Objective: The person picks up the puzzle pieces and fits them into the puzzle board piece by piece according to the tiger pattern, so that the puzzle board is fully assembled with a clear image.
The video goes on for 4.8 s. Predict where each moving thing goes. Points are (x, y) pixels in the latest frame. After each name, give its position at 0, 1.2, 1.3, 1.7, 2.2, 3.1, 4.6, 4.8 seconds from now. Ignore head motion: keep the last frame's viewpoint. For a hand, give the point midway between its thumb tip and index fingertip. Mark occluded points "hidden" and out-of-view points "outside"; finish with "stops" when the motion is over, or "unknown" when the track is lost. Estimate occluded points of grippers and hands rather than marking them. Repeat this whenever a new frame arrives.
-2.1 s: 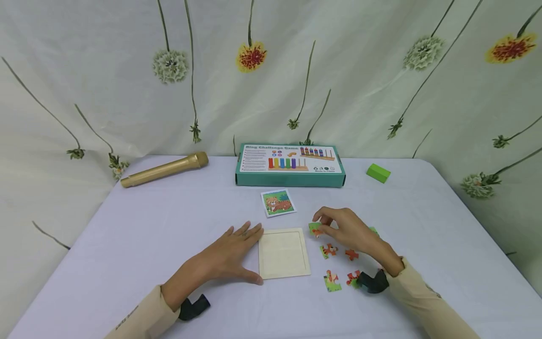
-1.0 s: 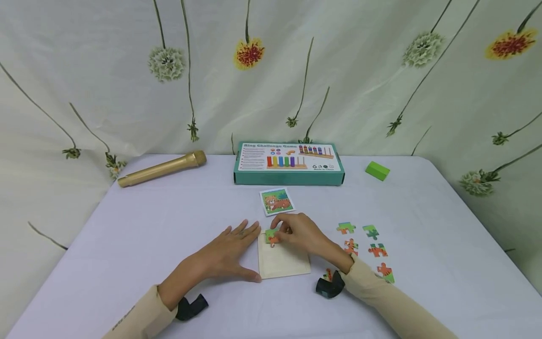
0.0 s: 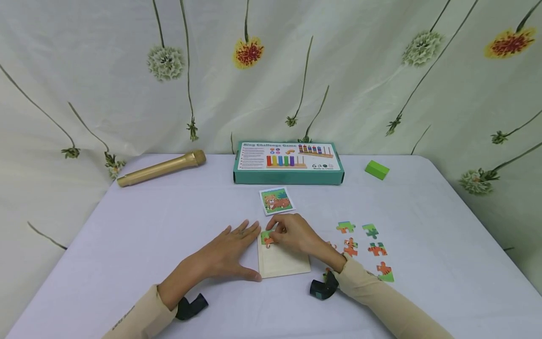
right hand: (259, 233) (259, 234) (259, 234) (258, 234) (255, 240) (258, 239) (333, 227) (333, 227)

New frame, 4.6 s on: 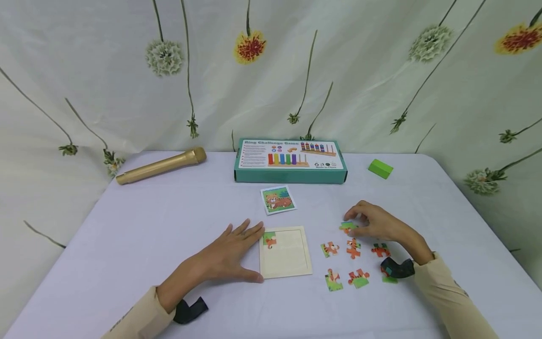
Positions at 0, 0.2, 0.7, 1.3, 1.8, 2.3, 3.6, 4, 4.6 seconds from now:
green and orange edge puzzle piece: (348, 227) (348, 226) (343, 221) (332, 218) (310, 221) (295, 227) (284, 235) stops
right hand: (336, 227) (335, 227) (331, 222) (318, 219) (297, 223) (280, 229) (270, 238) stops

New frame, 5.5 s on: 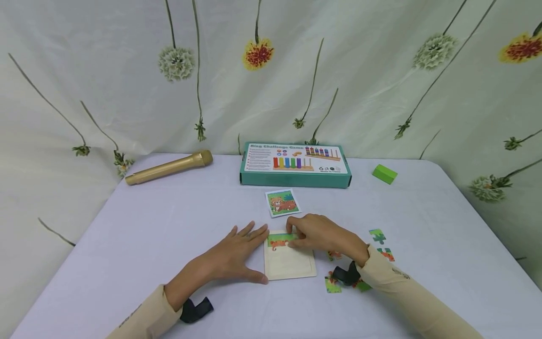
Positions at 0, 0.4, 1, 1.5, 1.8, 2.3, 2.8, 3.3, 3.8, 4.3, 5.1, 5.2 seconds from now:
green and teal corner puzzle piece: (378, 235) (378, 235) (378, 235) (378, 235) (378, 235) (378, 234) (377, 233) (375, 232) (361, 223) (336, 222) (306, 234) (304, 235)
right hand: (278, 240) (277, 239) (293, 224) (341, 224) (358, 231) (364, 236) (364, 235) (365, 228) (350, 220) (324, 219) (295, 229) (294, 231)

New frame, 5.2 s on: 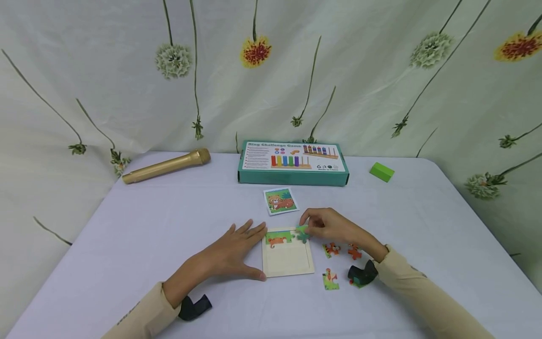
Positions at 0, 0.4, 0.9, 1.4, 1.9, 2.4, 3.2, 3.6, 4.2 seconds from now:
right hand: (292, 228) (289, 230) (286, 232) (286, 232) (286, 231) (286, 233) (291, 232) (311, 239) (322, 250)

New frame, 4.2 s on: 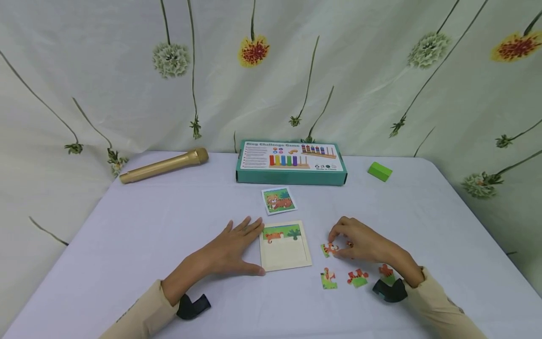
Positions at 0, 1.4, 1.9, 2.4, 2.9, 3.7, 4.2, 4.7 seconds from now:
tiger face edge puzzle piece: (329, 249) (298, 244) (285, 242) (277, 242) (273, 242) stops
right hand: (320, 249) (289, 238) (278, 237) (272, 239) (266, 241) stops

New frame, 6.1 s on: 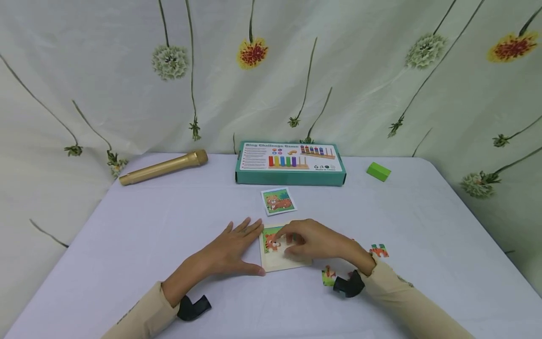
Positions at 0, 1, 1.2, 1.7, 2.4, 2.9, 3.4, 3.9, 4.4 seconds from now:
right hand: (271, 244) (338, 243) (341, 245) (341, 245) stops

